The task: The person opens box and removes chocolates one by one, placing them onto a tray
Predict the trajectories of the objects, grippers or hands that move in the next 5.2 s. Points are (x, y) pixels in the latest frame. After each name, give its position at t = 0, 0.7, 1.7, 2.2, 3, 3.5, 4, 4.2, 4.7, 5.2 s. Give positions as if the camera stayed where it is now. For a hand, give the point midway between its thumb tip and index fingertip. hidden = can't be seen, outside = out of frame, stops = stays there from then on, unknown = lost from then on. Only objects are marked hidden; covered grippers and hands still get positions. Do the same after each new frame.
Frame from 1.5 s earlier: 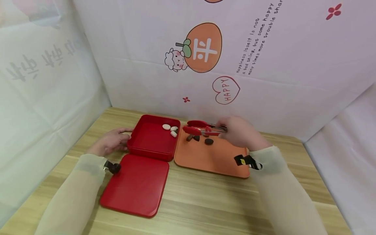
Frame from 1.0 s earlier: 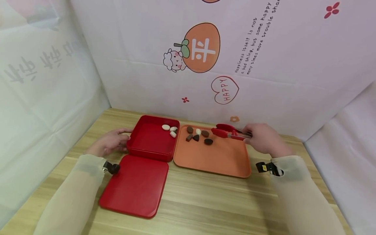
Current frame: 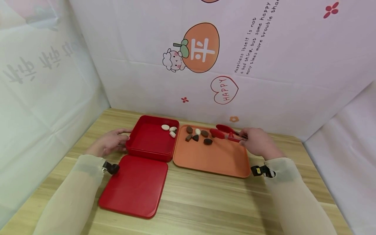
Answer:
red kitchen tongs: (229, 134) (209, 127) (173, 135) (169, 133) (170, 132) (172, 130) (192, 128) (204, 129) (228, 134) (233, 141)
white oval chocolate: (165, 127) (165, 127) (165, 127) (165, 127) (162, 131) (162, 126) (179, 121) (191, 121) (213, 125) (219, 133)
right hand: (243, 141) (222, 135) (185, 138) (180, 137) (181, 138) (184, 135) (206, 137) (217, 138) (240, 145) (246, 150)

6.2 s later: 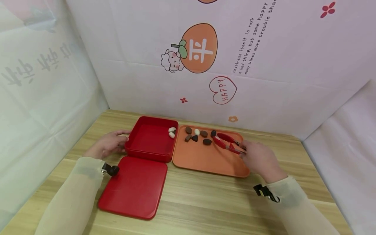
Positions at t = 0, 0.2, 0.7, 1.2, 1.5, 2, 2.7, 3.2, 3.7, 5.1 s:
red kitchen tongs: (231, 144) (230, 142) (222, 136) (196, 126) (183, 127) (170, 131) (168, 135) (168, 132) (184, 125) (237, 137)
white oval chocolate: (172, 134) (172, 134) (172, 134) (172, 134) (172, 134) hidden hidden hidden hidden (209, 129)
right hand: (244, 153) (243, 151) (234, 142) (209, 134) (196, 134) (181, 131) (177, 133) (179, 129) (199, 125) (250, 141)

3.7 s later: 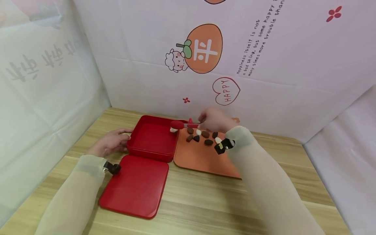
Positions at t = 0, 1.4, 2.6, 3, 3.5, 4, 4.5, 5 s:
red kitchen tongs: (187, 125) (239, 138) (247, 144) (247, 143) (239, 135) (200, 126) (176, 128) (169, 135)
white oval chocolate: hidden (212, 129) (229, 138) stops
right hand: (202, 125) (253, 143) (259, 152) (260, 151) (249, 144) (212, 131) (188, 128) (181, 129)

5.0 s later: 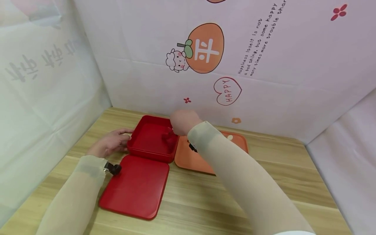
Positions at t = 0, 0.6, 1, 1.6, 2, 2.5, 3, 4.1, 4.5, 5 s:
red kitchen tongs: (170, 135) (168, 132) (163, 131) (167, 135) (168, 133) (171, 129) (186, 124) (245, 145) stops
white oval chocolate: (175, 131) (175, 131) (175, 131) (170, 133) (167, 134) (164, 135) hidden (228, 144) stops
right hand: (181, 130) (181, 129) (178, 131) (179, 131) (181, 131) (183, 130) (201, 129) (259, 151) stops

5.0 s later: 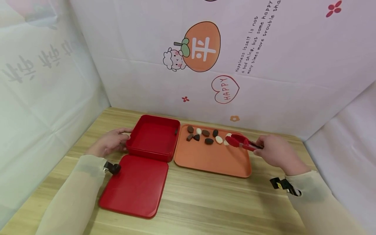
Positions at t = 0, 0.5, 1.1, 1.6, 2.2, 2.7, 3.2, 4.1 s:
red kitchen tongs: (244, 143) (222, 130) (178, 124) hidden hidden (170, 106) (176, 110) (186, 116)
right hand: (258, 150) (237, 138) (192, 125) (175, 126) (167, 120) (165, 121) (164, 119) (203, 115)

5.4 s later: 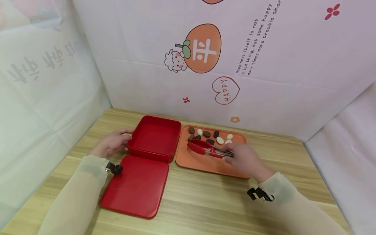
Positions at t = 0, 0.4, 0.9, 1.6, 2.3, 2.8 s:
red kitchen tongs: (209, 149) (210, 154) (213, 155) (232, 153) (287, 165) hidden
small dark chocolate: (189, 143) (191, 149) stops
right hand: (225, 156) (226, 161) (228, 163) (247, 163) (298, 173) unknown

